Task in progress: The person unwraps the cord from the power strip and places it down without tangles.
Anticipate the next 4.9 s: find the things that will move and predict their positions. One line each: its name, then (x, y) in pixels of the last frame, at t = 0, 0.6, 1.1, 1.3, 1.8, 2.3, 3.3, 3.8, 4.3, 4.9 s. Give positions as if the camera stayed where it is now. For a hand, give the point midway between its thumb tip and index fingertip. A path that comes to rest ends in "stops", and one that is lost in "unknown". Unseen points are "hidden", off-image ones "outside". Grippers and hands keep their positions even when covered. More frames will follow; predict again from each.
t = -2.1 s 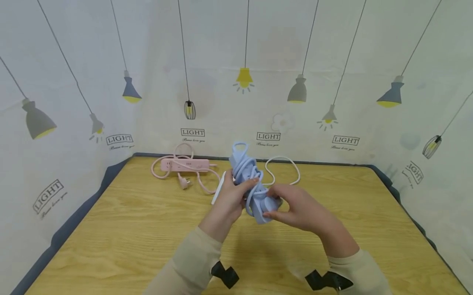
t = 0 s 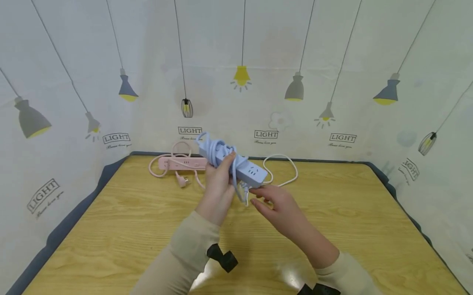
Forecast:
light blue power strip with cord: (232, 162) (235, 162) (237, 170) (236, 174) (229, 171) (216, 164) (206, 168) (201, 172) (199, 169) (214, 169)
left hand: (229, 151) (231, 152) (232, 157) (232, 161) (223, 161) (209, 156) (202, 157) (193, 158) (191, 156) (208, 160)
right hand: (251, 194) (244, 197) (273, 183) (284, 175) (298, 165) (294, 178) (335, 163) (353, 151) (333, 167) (306, 167)

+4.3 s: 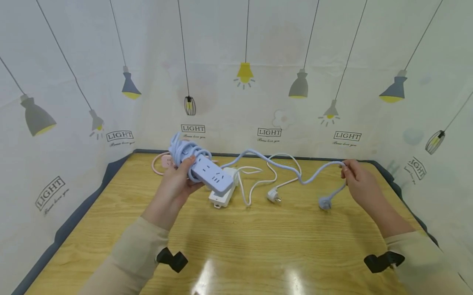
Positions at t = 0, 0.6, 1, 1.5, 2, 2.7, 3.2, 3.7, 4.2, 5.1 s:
light blue power strip with cord: (202, 167) (217, 168) (227, 172) (233, 171) (232, 166) (233, 168) (228, 167) (246, 174) (249, 176) (237, 167)
left hand: (194, 154) (211, 158) (221, 161) (227, 162) (227, 159) (228, 159) (221, 159) (238, 165) (240, 166) (228, 161)
right hand: (337, 165) (309, 165) (268, 189) (237, 211) (243, 198) (243, 199) (264, 185) (255, 185) (254, 180) (260, 199)

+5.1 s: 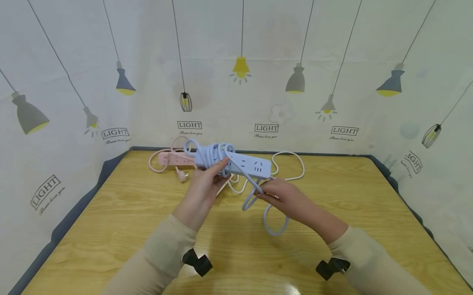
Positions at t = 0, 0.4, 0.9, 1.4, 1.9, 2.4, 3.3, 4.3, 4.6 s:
light blue power strip with cord: (234, 163) (228, 165) (223, 172) (213, 159) (201, 158) (200, 165) (190, 173) (196, 171) (195, 168)
left hand: (225, 158) (220, 160) (213, 166) (203, 156) (192, 154) (188, 154) (181, 158) stops
right hand: (257, 195) (270, 189) (284, 176) (279, 187) (279, 198) (287, 205) (321, 187) (323, 185) (325, 187)

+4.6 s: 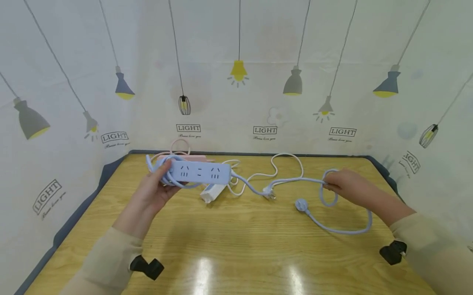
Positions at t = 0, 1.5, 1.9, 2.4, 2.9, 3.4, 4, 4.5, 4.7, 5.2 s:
light blue power strip with cord: (194, 171) (168, 190) (165, 191) (153, 165) (147, 170) (155, 184) (150, 192) (148, 187) (148, 175) (166, 161)
left hand: (177, 161) (157, 173) (155, 172) (137, 159) (134, 165) (142, 174) (138, 176) unknown
right hand: (323, 188) (340, 172) (341, 177) (338, 192) (340, 183) (346, 167) (356, 164) (357, 172) (355, 177) (344, 188)

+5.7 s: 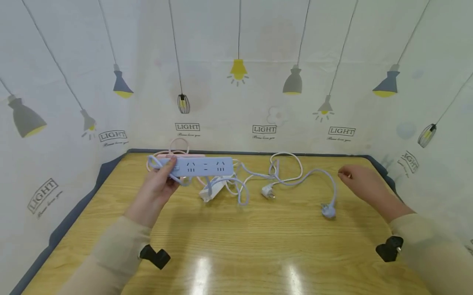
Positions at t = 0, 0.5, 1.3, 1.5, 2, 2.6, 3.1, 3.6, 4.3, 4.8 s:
light blue power strip with cord: (197, 167) (217, 166) (240, 167) (241, 165) (236, 165) (222, 175) (214, 197) (212, 198) (237, 201) (271, 197)
left hand: (180, 157) (197, 158) (219, 162) (220, 163) (220, 168) (212, 170) (217, 172) (223, 174) (247, 175) (273, 170)
right hand: (332, 175) (286, 187) (224, 191) (226, 189) (234, 183) (250, 174) (275, 157) (290, 153) (313, 144) (335, 140)

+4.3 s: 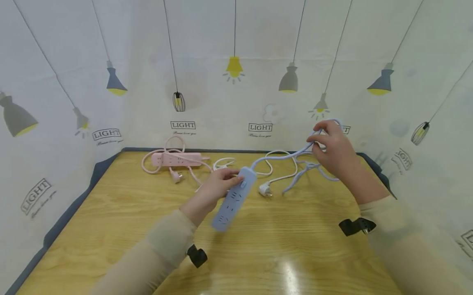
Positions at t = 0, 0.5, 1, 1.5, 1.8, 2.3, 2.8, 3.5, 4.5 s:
light blue power strip with cord: (234, 199) (267, 195) (290, 199) (302, 202) (305, 197) (327, 182) (323, 175) (318, 167) hidden
left hand: (243, 173) (269, 168) (283, 172) (287, 175) (290, 177) (276, 172) (248, 171) (191, 175) unknown
right hand: (309, 142) (331, 138) (333, 154) (307, 191) (305, 199) (327, 188) (322, 179) (318, 174) unknown

